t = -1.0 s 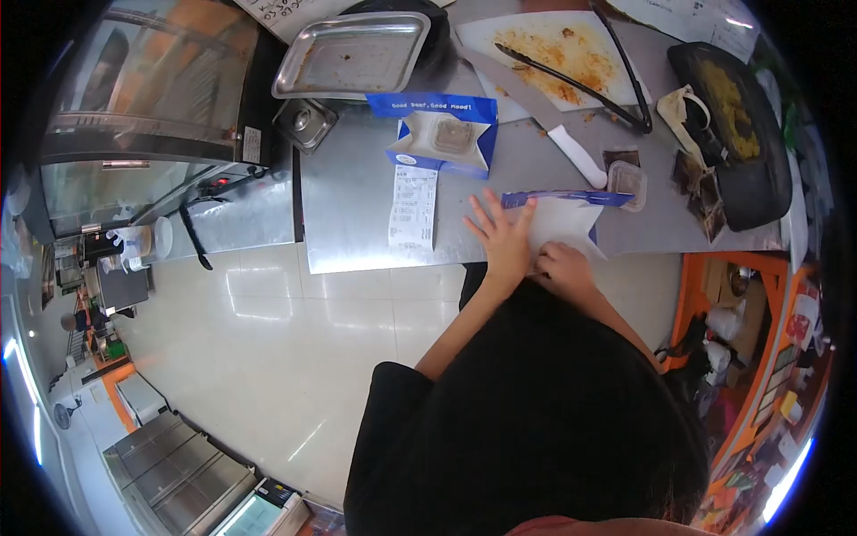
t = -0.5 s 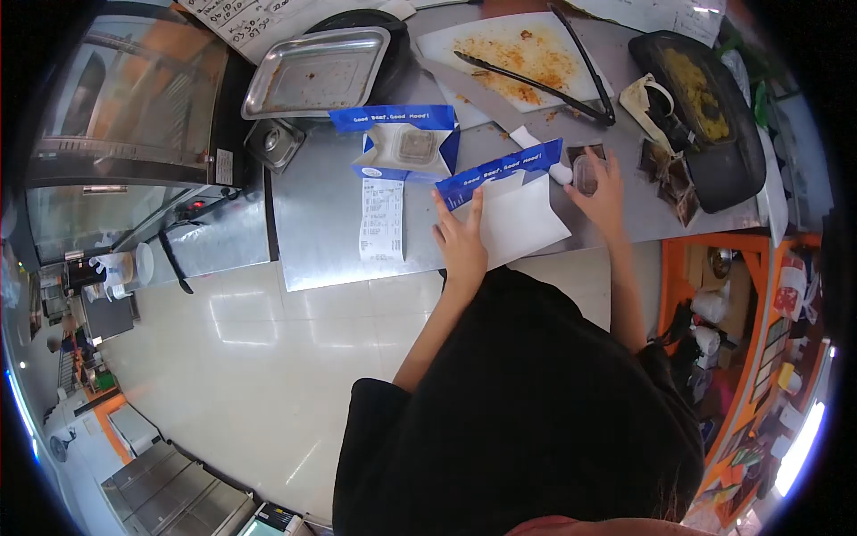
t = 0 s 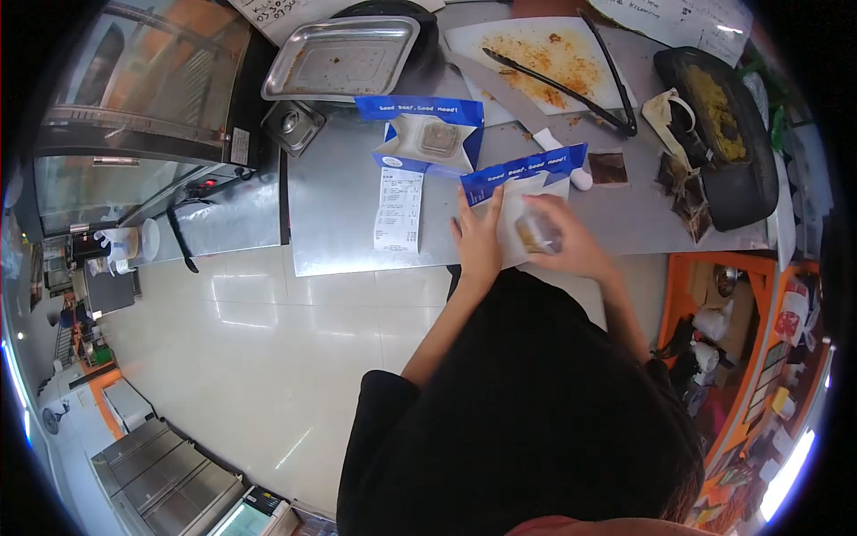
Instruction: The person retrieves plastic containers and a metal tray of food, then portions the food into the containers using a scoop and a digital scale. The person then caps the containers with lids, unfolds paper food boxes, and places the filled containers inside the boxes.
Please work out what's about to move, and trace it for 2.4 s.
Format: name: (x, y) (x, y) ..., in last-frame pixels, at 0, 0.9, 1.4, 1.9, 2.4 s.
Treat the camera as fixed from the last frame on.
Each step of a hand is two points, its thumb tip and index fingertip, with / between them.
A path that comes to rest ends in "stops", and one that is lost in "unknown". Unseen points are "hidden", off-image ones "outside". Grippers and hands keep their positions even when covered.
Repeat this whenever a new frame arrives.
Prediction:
blue and white paper food box: (522, 204) (530, 225) (530, 221) (526, 220) (524, 204)
small lidded plastic container of food: (537, 230) (533, 229) (532, 228) (525, 226) (519, 216)
left hand: (484, 231)/(498, 188) (463, 224)/(462, 193) (423, 199)/(415, 184) (477, 246)/(481, 236) (468, 237)/(468, 225)
right hand: (539, 255)/(538, 194) (541, 238)/(550, 196) (539, 237)/(549, 196) (534, 231)/(543, 196) (578, 207)/(571, 188)

